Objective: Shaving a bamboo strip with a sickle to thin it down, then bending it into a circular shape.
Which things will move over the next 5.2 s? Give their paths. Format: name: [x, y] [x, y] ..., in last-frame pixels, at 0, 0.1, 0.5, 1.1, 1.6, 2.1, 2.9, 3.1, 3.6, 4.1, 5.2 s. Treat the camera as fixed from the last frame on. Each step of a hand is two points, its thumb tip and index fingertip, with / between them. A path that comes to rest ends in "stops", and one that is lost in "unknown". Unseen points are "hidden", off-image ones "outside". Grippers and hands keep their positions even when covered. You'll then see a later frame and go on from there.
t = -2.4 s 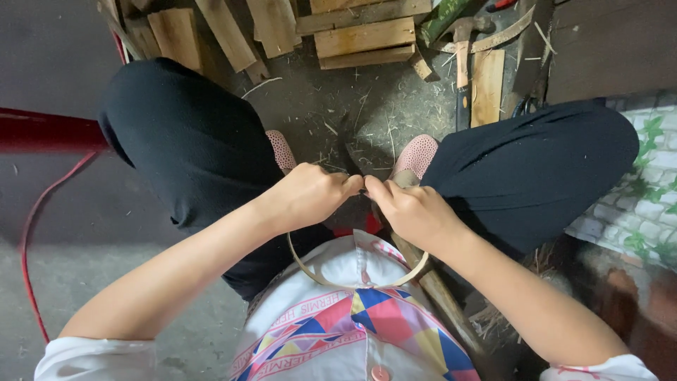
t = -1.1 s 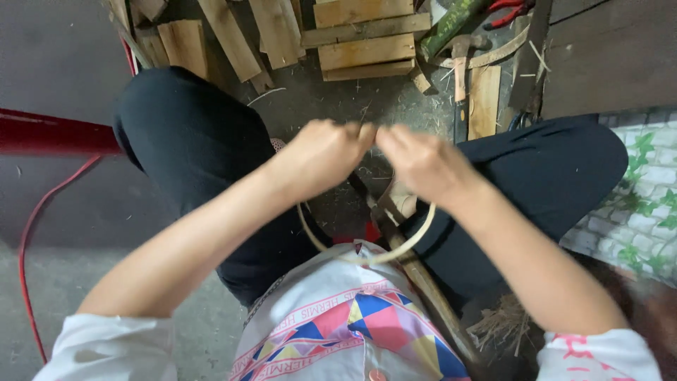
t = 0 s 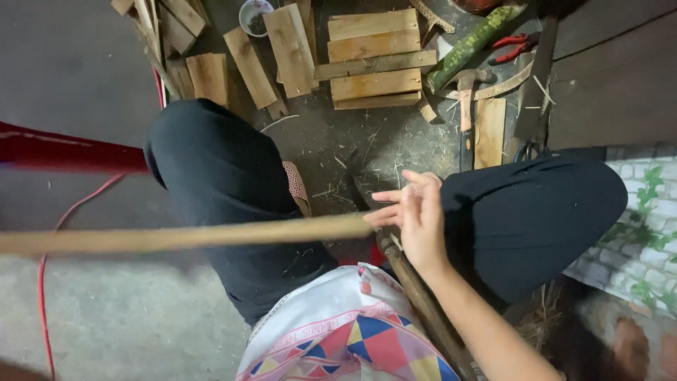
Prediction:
thin bamboo strip: [159, 239] [93, 306] [219, 277] [311, 190] [333, 203] [332, 220] [340, 245] [348, 234] [320, 239] [320, 252] [372, 215]
sickle with wooden handle: [389, 248] [389, 248] [359, 201] [367, 217] [377, 234] [364, 242] [329, 288] [342, 276] [361, 260] [363, 238] [350, 253]
left hand: [45, 208]/[45, 215] [52, 179]/[57, 190] [281, 176]/[299, 194] [311, 198]/[314, 208] [331, 210]/[342, 216] [324, 233]/[336, 241] [300, 276]/[292, 294] [314, 261]/[302, 283] [305, 257]/[307, 273] [302, 267]/[291, 291] [317, 247]/[324, 261]
right hand: [413, 190]/[408, 173] [385, 194]/[388, 179] [361, 209]/[363, 209] [348, 199]/[351, 194] [382, 200]/[356, 173] [359, 235]/[350, 192] [324, 310]/[344, 248] [334, 299]/[359, 240] [360, 284]/[374, 225] [364, 270]/[372, 209] [347, 269]/[350, 213]

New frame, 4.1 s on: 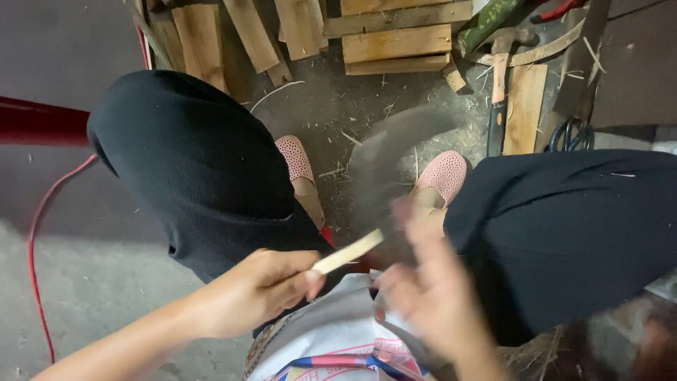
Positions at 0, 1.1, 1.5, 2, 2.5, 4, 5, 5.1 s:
thin bamboo strip: [341, 257] [405, 216] [406, 217] [449, 215] [419, 219] [433, 207] [454, 192] [451, 189]
sickle with wooden handle: [391, 243] [377, 262] [429, 234] [357, 278] [372, 259] [393, 249] [423, 240] [404, 250]
left hand: [319, 276]/[307, 303] [337, 253]/[345, 269] [325, 264]/[335, 280] [332, 266]/[328, 290] [319, 269]/[309, 297] [346, 248]/[340, 264] [372, 233]/[370, 247] [375, 230]/[369, 249]
right hand: [391, 280]/[403, 209] [373, 282]/[376, 211] [423, 248]/[427, 184] [354, 304]/[360, 222] [372, 291]/[385, 223] [389, 280]/[400, 216] [415, 262]/[428, 196] [398, 273]/[414, 197]

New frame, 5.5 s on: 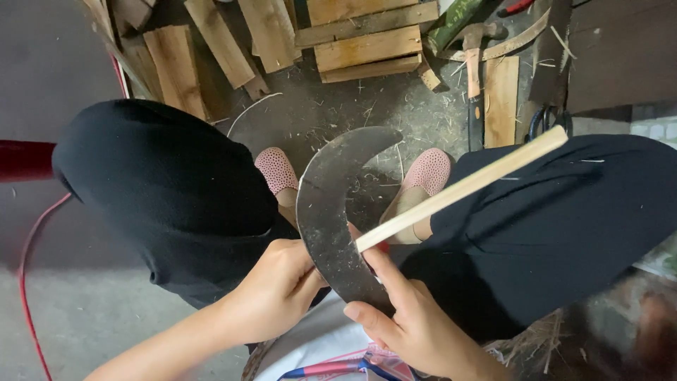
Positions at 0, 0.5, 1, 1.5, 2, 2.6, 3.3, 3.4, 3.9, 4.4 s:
thin bamboo strip: [413, 216] [417, 220] [416, 227] [420, 234] [407, 230] [362, 241] [433, 202] [427, 208] [403, 228] [398, 236]
sickle with wooden handle: [352, 280] [374, 274] [379, 272] [377, 278] [367, 273] [424, 232] [405, 254] [389, 267] [367, 267] [373, 277]
left hand: [335, 271]/[339, 278] [336, 272]/[339, 288] [329, 285]/[330, 300] [326, 289]/[322, 310] [314, 289]/[313, 311] [299, 287]/[300, 312] [374, 241]/[373, 254] [363, 258]/[374, 255] [342, 269]/[336, 295] [331, 278]/[320, 305]
right hand: [356, 311]/[359, 238] [372, 306]/[374, 235] [379, 307]/[383, 233] [382, 315]/[389, 250] [372, 313]/[373, 232] [418, 268]/[432, 198] [401, 286]/[406, 217] [385, 297]/[390, 211] [372, 307]/[380, 225] [379, 314]/[375, 234]

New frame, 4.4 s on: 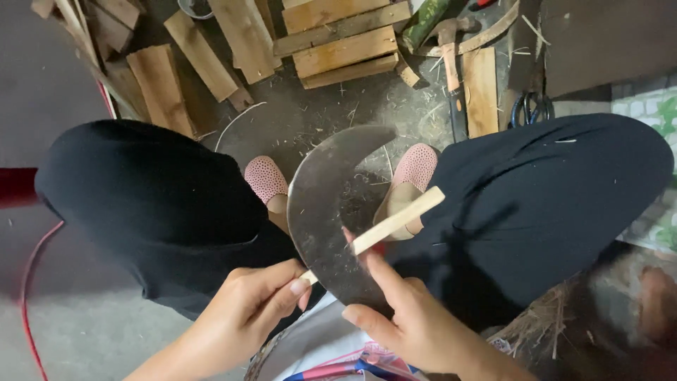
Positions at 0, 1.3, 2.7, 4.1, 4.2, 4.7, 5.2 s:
thin bamboo strip: [370, 238] [340, 237] [347, 242] [344, 229] [340, 238] [315, 243] [314, 243]
sickle with wooden handle: [347, 280] [418, 257] [328, 282] [344, 290] [337, 295] [404, 245] [359, 267]
left hand: [306, 285]/[298, 313] [329, 245]/[330, 267] [304, 283]/[311, 287] [297, 269]/[296, 288] [297, 276]/[308, 273] [294, 265]/[300, 289] [318, 262]/[311, 275]
right hand: [355, 317]/[347, 238] [393, 296]/[389, 202] [333, 312]/[333, 243] [348, 323]/[366, 227] [338, 324]/[354, 237] [404, 271]/[415, 205] [359, 290]/[355, 221]

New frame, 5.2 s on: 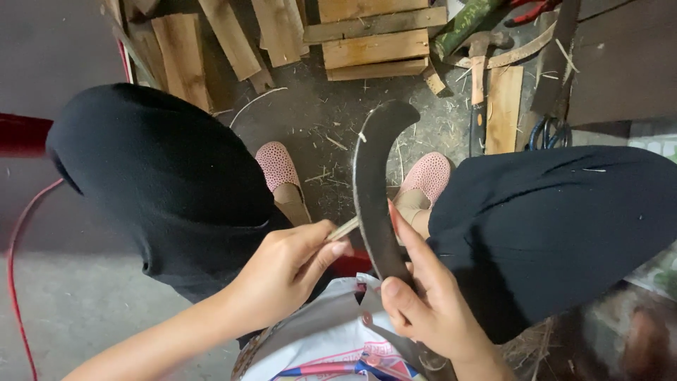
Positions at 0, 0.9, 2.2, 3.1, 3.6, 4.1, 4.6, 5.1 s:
thin bamboo strip: [343, 230] [346, 228] [128, 309] [124, 311] [55, 329] [69, 330] [24, 366] [148, 305]
sickle with wooden handle: [387, 259] [386, 254] [368, 282] [362, 287] [362, 299] [370, 281] [371, 271] [361, 287]
left hand: [346, 249]/[336, 262] [327, 254]/[339, 241] [343, 247]/[339, 267] [342, 258]/[342, 274] [344, 272]/[311, 298] [348, 278]/[371, 295] [351, 260]/[358, 272] [334, 254]/[341, 261]
right hand: [386, 283]/[385, 213] [387, 274]/[391, 205] [360, 311]/[378, 213] [359, 319]/[365, 228] [362, 342]/[366, 246] [357, 326]/[382, 257] [371, 317]/[379, 230] [351, 319]/[376, 221]

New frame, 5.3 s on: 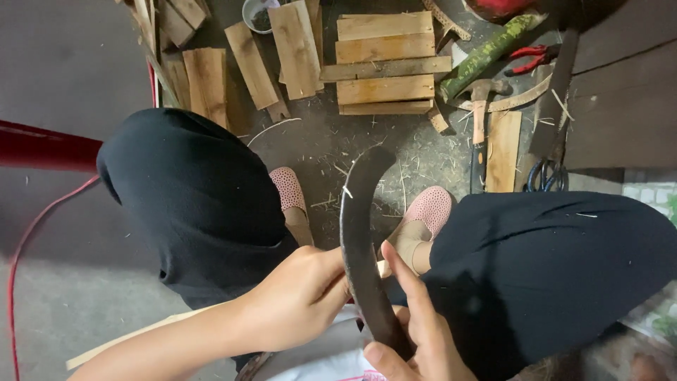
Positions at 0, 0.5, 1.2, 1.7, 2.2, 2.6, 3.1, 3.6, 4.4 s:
thin bamboo strip: [175, 319] [384, 276] [386, 268] [383, 251] [393, 258] [388, 266] [393, 260] [378, 222] [389, 233]
sickle with wooden handle: [377, 312] [376, 316] [380, 303] [456, 301] [391, 308] [378, 311] [388, 300] [424, 285] [428, 292]
left hand: [358, 282]/[362, 290] [365, 289]/[360, 302] [377, 285]/[383, 294] [371, 266]/[370, 278] [373, 275]/[382, 285] [363, 282]/[362, 299] [372, 275]/[366, 300] [360, 232]/[369, 247] [376, 244]/[372, 260]
right hand: [367, 347]/[391, 253] [370, 346]/[391, 259] [377, 330]/[386, 254] [476, 321]/[418, 238] [384, 345]/[408, 243] [370, 342]/[401, 255] [380, 320]/[400, 245] [429, 304]/[416, 221] [441, 314]/[410, 229]

